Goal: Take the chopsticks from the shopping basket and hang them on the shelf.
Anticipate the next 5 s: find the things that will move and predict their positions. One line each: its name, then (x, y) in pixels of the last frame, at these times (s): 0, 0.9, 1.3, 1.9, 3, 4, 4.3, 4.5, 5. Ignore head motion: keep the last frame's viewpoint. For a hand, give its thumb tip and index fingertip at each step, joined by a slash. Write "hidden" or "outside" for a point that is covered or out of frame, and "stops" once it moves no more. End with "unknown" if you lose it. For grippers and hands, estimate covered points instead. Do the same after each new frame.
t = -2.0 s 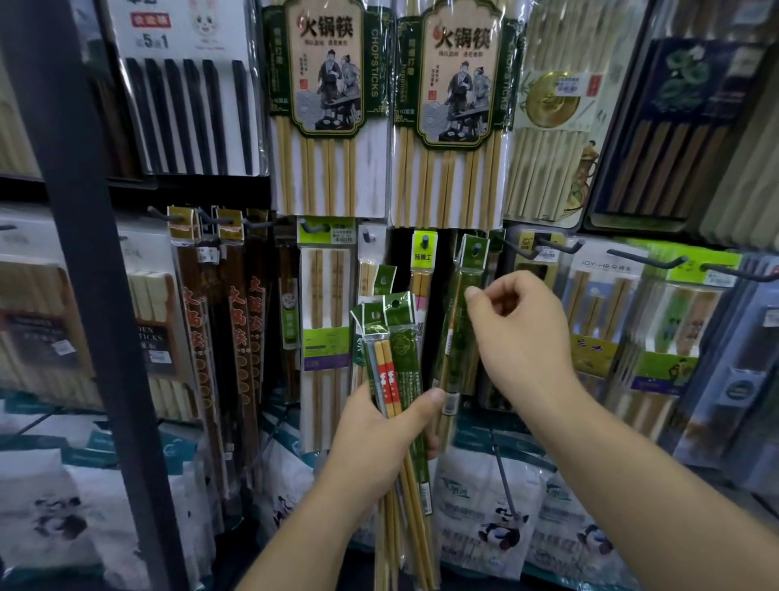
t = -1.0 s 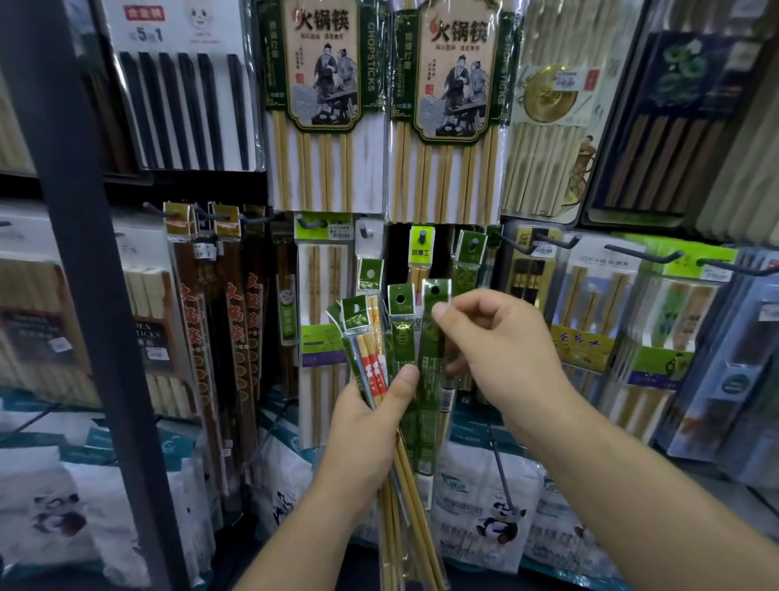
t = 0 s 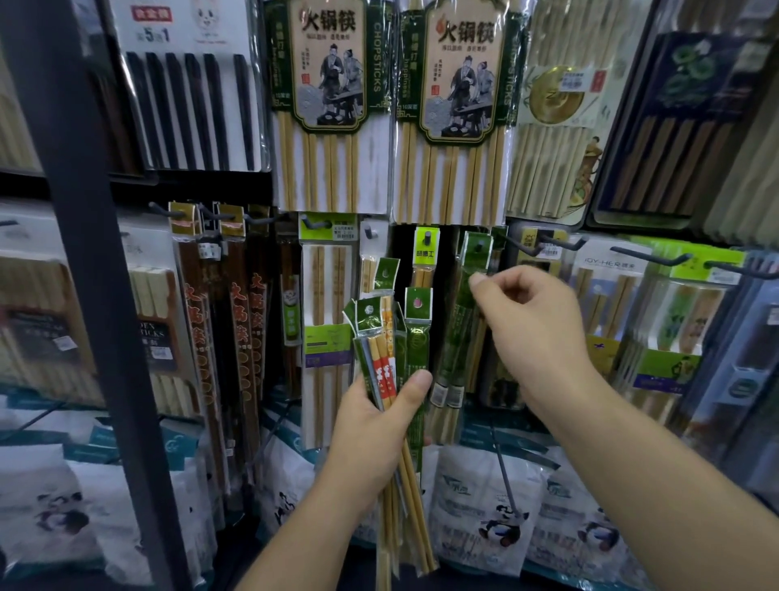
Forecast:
bundle of green-topped chopstick packs: (389, 420) (393, 424) (393, 423) (398, 425) (393, 429) (396, 436) (393, 437) (393, 435) (384, 440)
green-backed chopstick pack: (415, 408) (473, 374) (470, 375) (460, 338) hidden hidden hidden hidden hidden
green-backed chopstick pack: hidden hidden hidden (417, 426) (472, 360) (470, 347) (470, 347) (470, 347) hidden
orange-patterned chopstick pack: hidden hidden hidden (404, 419) (402, 404) (418, 401) (446, 362) (453, 362) (467, 368)
left hand: (428, 374)/(424, 372) (420, 366)/(428, 356) (417, 373)/(424, 347) (435, 383)/(430, 379) (402, 357)/(406, 382) (406, 359)/(436, 397) (383, 358)/(411, 370) (383, 361)/(410, 375) (387, 368)/(413, 378)
right hand: (474, 270)/(477, 292) (490, 251)/(500, 295) (487, 247)/(501, 294) (426, 330)/(426, 328) (492, 243)/(500, 285) (443, 289)/(437, 308) (488, 251)/(476, 280) (494, 245)/(483, 279) (488, 245)/(487, 283)

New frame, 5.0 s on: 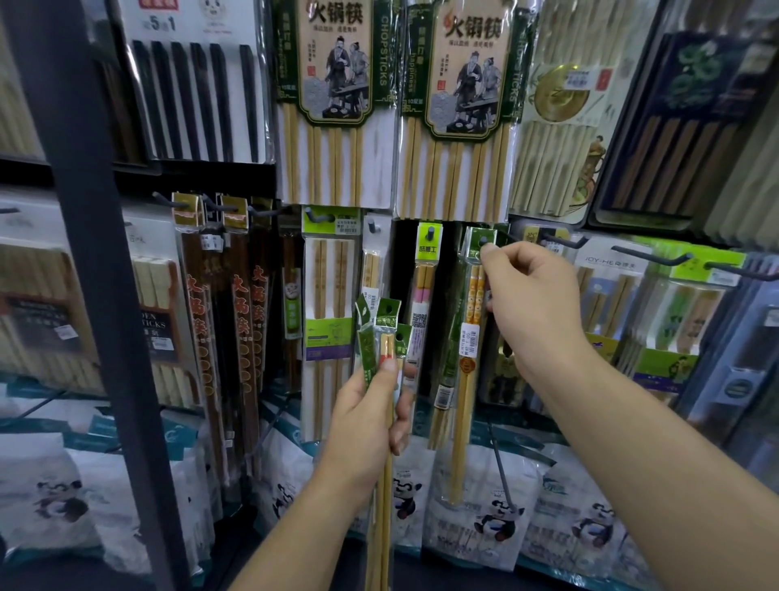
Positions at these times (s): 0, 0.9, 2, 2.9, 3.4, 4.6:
bundle of green-topped chopstick packs: (383, 433) (393, 436) (386, 443) (402, 418) hidden hidden
orange-patterned chopstick pack: (467, 363) (479, 343) (479, 343) hidden hidden hidden
red-banded chopstick pack: (385, 433) (405, 418) (464, 357) hidden hidden hidden
pale green-banded chopstick pack: hidden (400, 442) (390, 449) (444, 397) (452, 351) (467, 342)
blue-patterned chopstick pack: hidden (390, 418) (385, 418) (402, 418) (400, 418) (441, 385)
left hand: (388, 362)/(414, 372) (425, 370)/(423, 370) (405, 360)/(430, 368) (426, 375)/(440, 365) (418, 378)/(436, 380) (447, 347)/(466, 353)
right hand: (491, 242)/(489, 279) (439, 299)/(434, 321) (494, 238)/(492, 278) (473, 280)/(461, 307) (501, 234)/(509, 281) (475, 264)/(467, 282)

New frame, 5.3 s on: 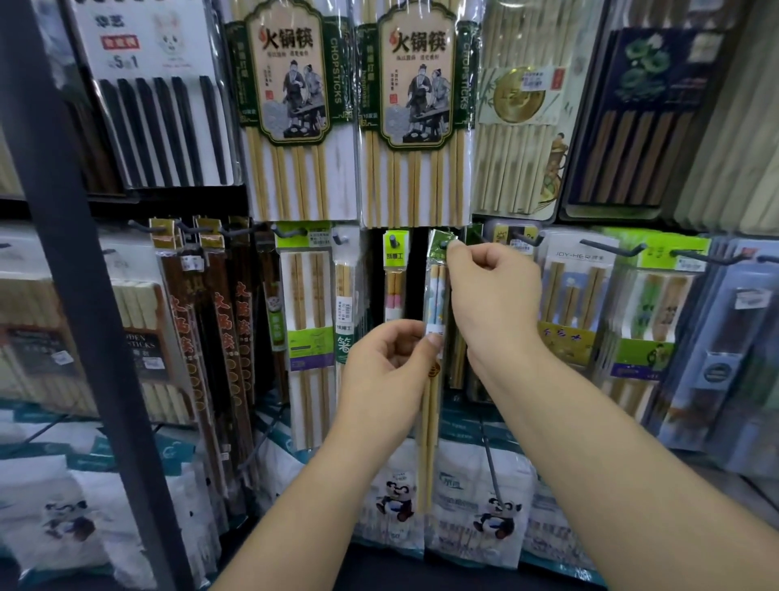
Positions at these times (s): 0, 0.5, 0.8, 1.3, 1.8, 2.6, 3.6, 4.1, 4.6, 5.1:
blue-patterned chopstick pack: (433, 359) (439, 343) (439, 341) (437, 332) (435, 334) hidden hidden hidden hidden hidden
left hand: (435, 329)/(439, 330) (438, 311)/(419, 299) (436, 285)/(428, 277) (434, 266)/(427, 264) (434, 286)/(428, 283) outside outside outside outside outside
right hand: (458, 241)/(450, 275) (452, 292)/(457, 274) (452, 302)/(454, 272) (448, 286)/(442, 266) (449, 295)/(430, 284) outside outside outside outside outside

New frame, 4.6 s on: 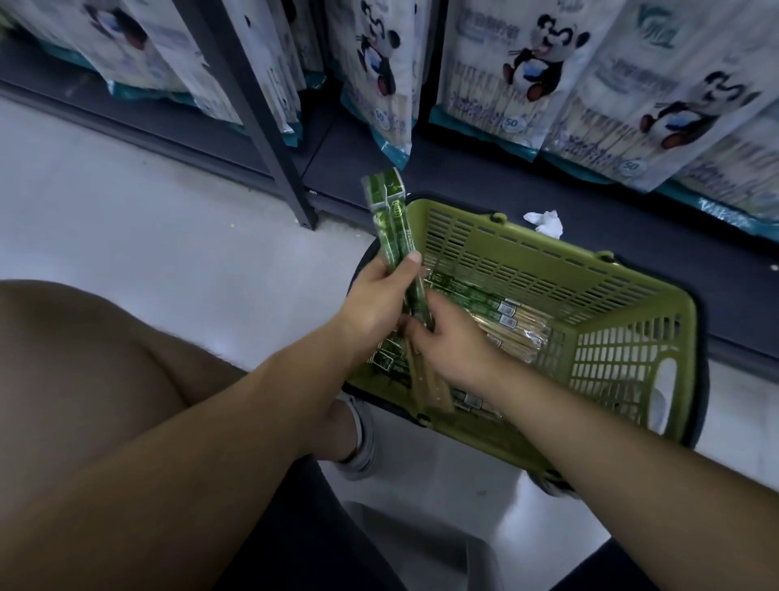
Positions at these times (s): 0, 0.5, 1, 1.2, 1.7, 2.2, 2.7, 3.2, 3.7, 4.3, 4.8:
thick bundle of green-topped chopstick packs: (411, 292) (360, 287) (362, 284) (362, 284) (387, 284) (357, 282) (366, 294) (365, 293) (368, 293) (434, 265) (500, 148)
left hand: (415, 253)/(418, 263) (377, 242)/(373, 259) (388, 246)/(372, 259) (387, 248)/(373, 261) (414, 242)/(398, 258) (373, 241)/(369, 258) (392, 249)/(377, 268) (393, 250)/(381, 266) (397, 250)/(379, 266) (464, 217)/(456, 221) (561, 30)/(567, 62)
right hand: (394, 316)/(395, 306) (451, 389)/(454, 372) (444, 392)/(446, 385) (450, 384)/(450, 378) (417, 287)/(418, 294) (446, 344)/(440, 340) (440, 397)/(446, 394) (438, 399)/(448, 403) (446, 383)/(447, 378) (434, 246)/(430, 220) (510, 130)/outside

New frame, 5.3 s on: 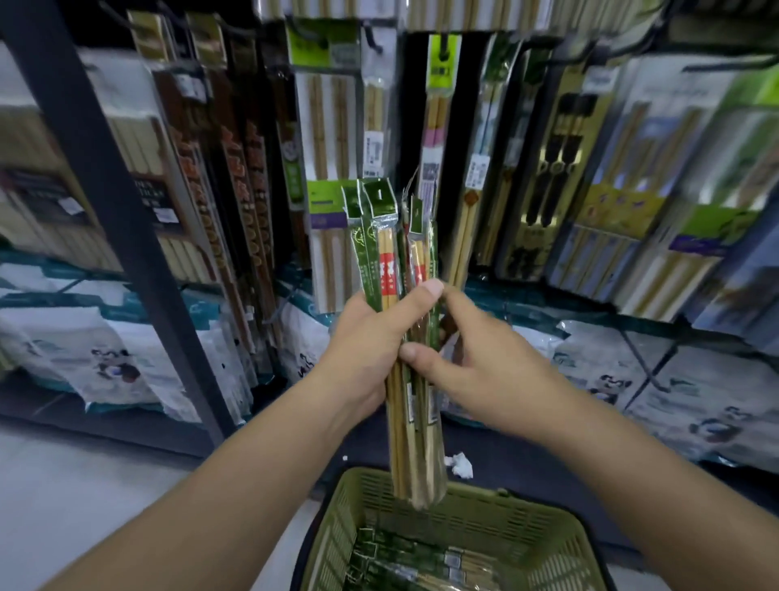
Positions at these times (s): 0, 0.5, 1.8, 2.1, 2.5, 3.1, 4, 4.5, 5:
thick bundle of green-topped chopstick packs: (404, 341) (417, 275) (411, 275) (410, 274) (409, 276) (411, 275) (398, 281) (401, 280) (404, 274)
orange-patterned chopstick pack: hidden (451, 278) (490, 209) (490, 200) (493, 202) (474, 181) (474, 181) (474, 181) hidden
green-backed chopstick pack: hidden hidden hidden hidden hidden (432, 265) (489, 210) (485, 212) (472, 172)
left hand: (434, 289)/(431, 291) (470, 230)/(442, 209) (447, 229)/(437, 235) (447, 230)/(434, 233) (446, 229)/(432, 236) (464, 230)/(437, 210) (436, 233)/(421, 242) (434, 236)/(422, 240) (446, 233)/(437, 225)
right hand: (401, 346)/(420, 274) (457, 160)/(459, 157) (521, 68)/(504, 126) (520, 52)/(500, 101) (514, 65)/(502, 117) (433, 162)/(436, 169) (522, 54)/(508, 112) (517, 74)/(501, 127) (419, 155)/(425, 169)

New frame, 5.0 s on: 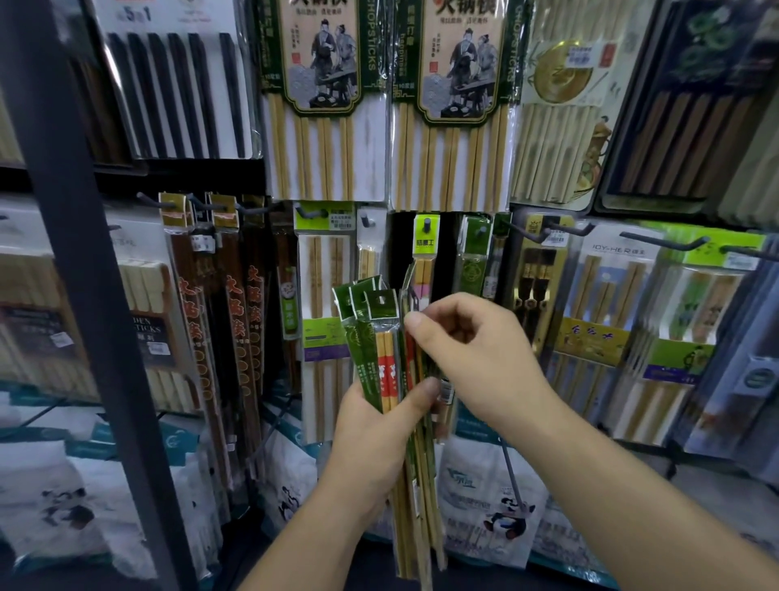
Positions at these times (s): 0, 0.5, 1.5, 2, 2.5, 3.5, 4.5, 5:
orange-patterned chopstick pack: (420, 408) (474, 362) (462, 330) (462, 330) (462, 330) hidden hidden hidden
green-backed chopstick pack: hidden hidden (430, 411) (468, 370) (481, 375) (460, 334) hidden hidden
red-banded chopstick pack: hidden hidden (415, 423) (412, 423) (411, 423) (438, 419) (465, 339) (465, 339)
left hand: (437, 380)/(428, 369) (427, 379)/(422, 374) (435, 380)/(428, 367) (426, 381)/(423, 372) (425, 383)/(425, 377) (434, 374)/(426, 362) (421, 369)/(412, 387) (428, 372)/(426, 365)
right hand: (410, 314)/(416, 324) (485, 233)/(474, 263) (436, 297)/(437, 313) (475, 259)/(475, 270) (489, 238)/(481, 276) (438, 302)/(432, 325) (472, 267)/(473, 298) (428, 296)/(425, 314)

